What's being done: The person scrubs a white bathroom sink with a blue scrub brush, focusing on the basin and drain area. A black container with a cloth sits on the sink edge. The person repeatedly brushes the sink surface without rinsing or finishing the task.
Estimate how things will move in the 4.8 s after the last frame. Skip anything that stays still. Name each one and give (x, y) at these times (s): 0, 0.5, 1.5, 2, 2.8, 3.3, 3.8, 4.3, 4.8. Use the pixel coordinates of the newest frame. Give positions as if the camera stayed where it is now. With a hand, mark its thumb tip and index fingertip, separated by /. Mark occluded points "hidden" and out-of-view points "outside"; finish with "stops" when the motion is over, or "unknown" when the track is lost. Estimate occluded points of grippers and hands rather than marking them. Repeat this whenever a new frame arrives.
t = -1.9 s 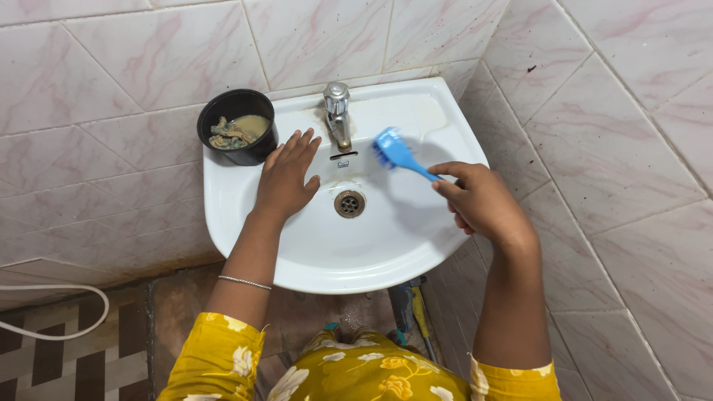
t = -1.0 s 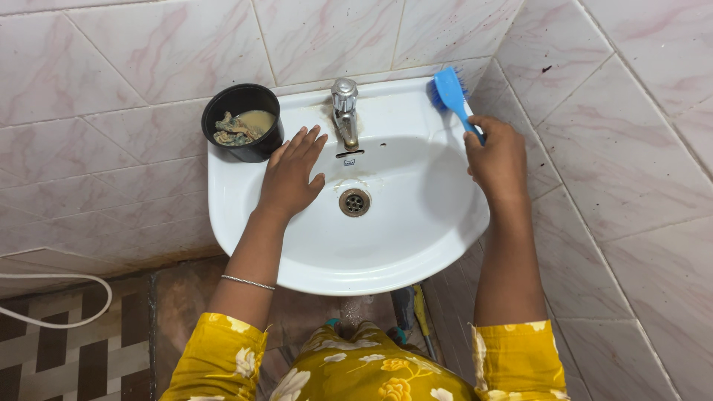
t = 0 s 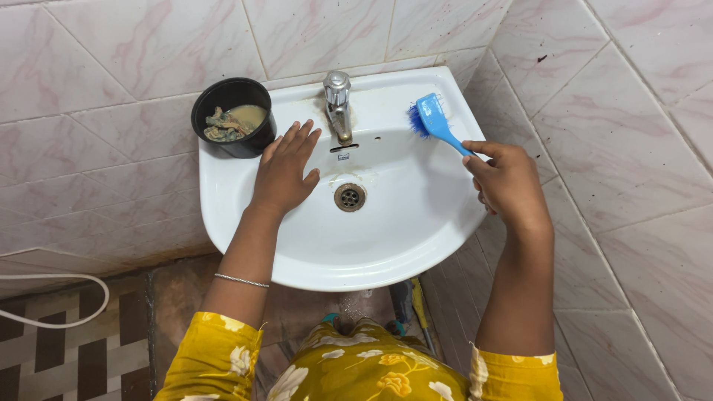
blue scrub brush: (443, 131) (445, 106) (459, 123) (452, 127) (482, 142) (463, 159) (499, 155) (481, 166) (479, 174)
right hand: (467, 160)/(465, 146) (455, 137)/(460, 121) (482, 151)/(481, 135) (471, 155)/(469, 140) (506, 173)/(499, 159) (500, 179)/(494, 170) (528, 186)/(522, 177) (526, 191)/(518, 183) (524, 196)/(517, 189)

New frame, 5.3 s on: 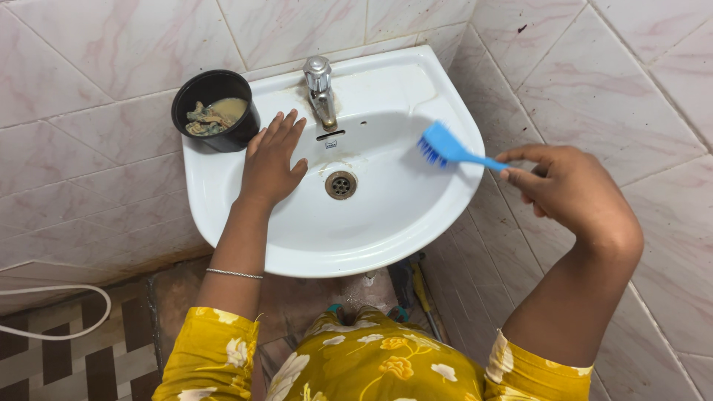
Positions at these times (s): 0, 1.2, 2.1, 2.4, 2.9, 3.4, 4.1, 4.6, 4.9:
blue scrub brush: (459, 155) (358, 177) (315, 214) (320, 209) (325, 204) (318, 211) (303, 208) (337, 195) (338, 199)
right hand: (503, 176)/(501, 164) (388, 185)/(387, 175) (368, 210)/(360, 195) (366, 207)/(360, 198) (363, 202)/(359, 192) (366, 209)/(360, 200) (352, 207)/(348, 197) (366, 203)/(362, 192) (370, 201)/(366, 190)

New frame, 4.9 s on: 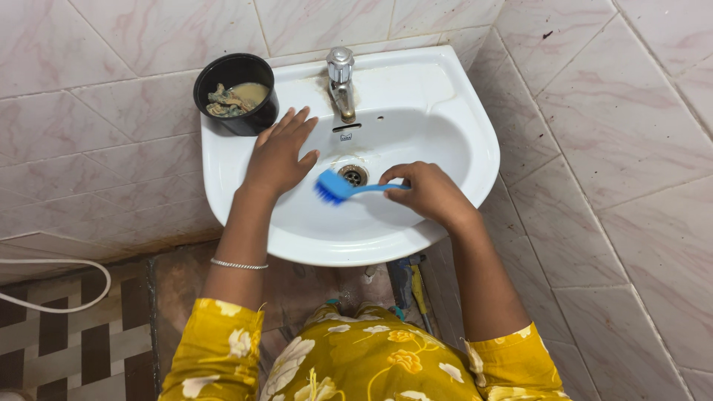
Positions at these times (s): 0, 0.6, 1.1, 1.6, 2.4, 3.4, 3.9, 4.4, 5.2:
blue scrub brush: (351, 190) (312, 203) (337, 191) (336, 208) (361, 207) (387, 201) (382, 196) (420, 158) (412, 158)
left hand: (316, 155)/(315, 119) (270, 177)/(251, 148) (274, 178)/(251, 150) (274, 177)/(253, 153) (274, 176)/(254, 152) stops
right hand: (383, 195)/(380, 184) (370, 204)/(363, 193) (366, 202)/(363, 188) (385, 207)/(379, 196) (404, 209)/(398, 195) (429, 205)/(424, 196) (424, 208)/(415, 192) (435, 191)/(431, 175) (429, 189)/(425, 171)

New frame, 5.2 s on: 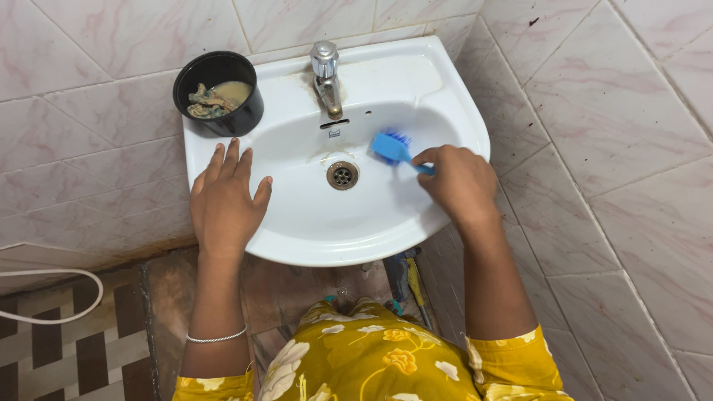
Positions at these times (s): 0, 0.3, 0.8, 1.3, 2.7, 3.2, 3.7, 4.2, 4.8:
blue scrub brush: (402, 154) (390, 162) (401, 159) (371, 198) (337, 210) (354, 201) (327, 209) (306, 209) (302, 205)
right hand: (421, 184)/(416, 166) (413, 188)/(407, 169) (419, 186)/(416, 171) (409, 198)/(406, 188) (390, 213)/(381, 201) (386, 211)/(379, 198) (374, 209)/(366, 199) (358, 206)/(351, 201) (349, 205)/(341, 200)

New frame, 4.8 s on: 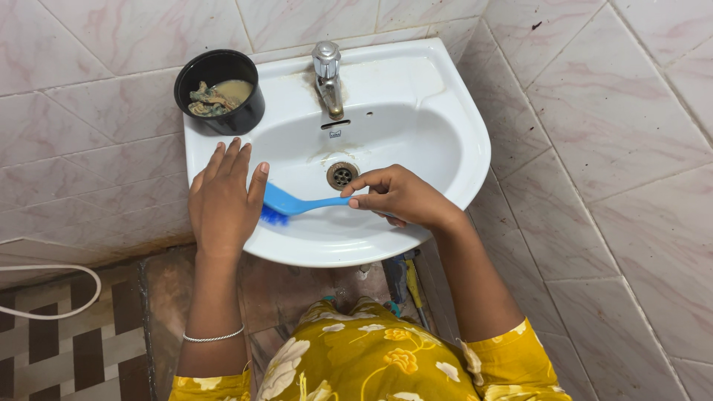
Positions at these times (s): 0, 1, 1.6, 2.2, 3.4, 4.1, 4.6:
blue scrub brush: (304, 204) (303, 191) (306, 197) (334, 204) (352, 211) (395, 184) (417, 106)
right hand: (351, 206)/(344, 200) (335, 203)/(329, 194) (340, 205)/(335, 197) (369, 210)/(363, 202) (396, 214)/(388, 208) (419, 201)/(413, 185) (436, 154)/(445, 133)

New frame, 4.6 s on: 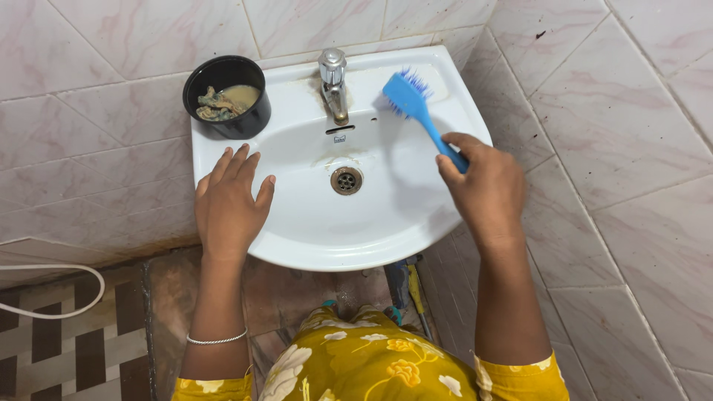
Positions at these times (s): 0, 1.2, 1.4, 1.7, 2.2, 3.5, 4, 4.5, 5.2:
blue scrub brush: (421, 114) (273, 88) (250, 100) (246, 95) (283, 70) (388, 108) (402, 101) (373, 90) (379, 102)
left hand: (270, 178)/(255, 156) (269, 183)/(230, 140) (273, 184)/(237, 140) (273, 184)/(241, 144) (272, 184)/(250, 155) (268, 184)/(255, 165) stops
right hand: (440, 161)/(448, 140) (328, 137)/(324, 114) (276, 118)/(273, 110) (282, 106)/(278, 110) (322, 104)/(324, 86) (408, 135)/(412, 121) (410, 135)/(413, 112) (398, 126)/(394, 107) (408, 136)/(404, 115)

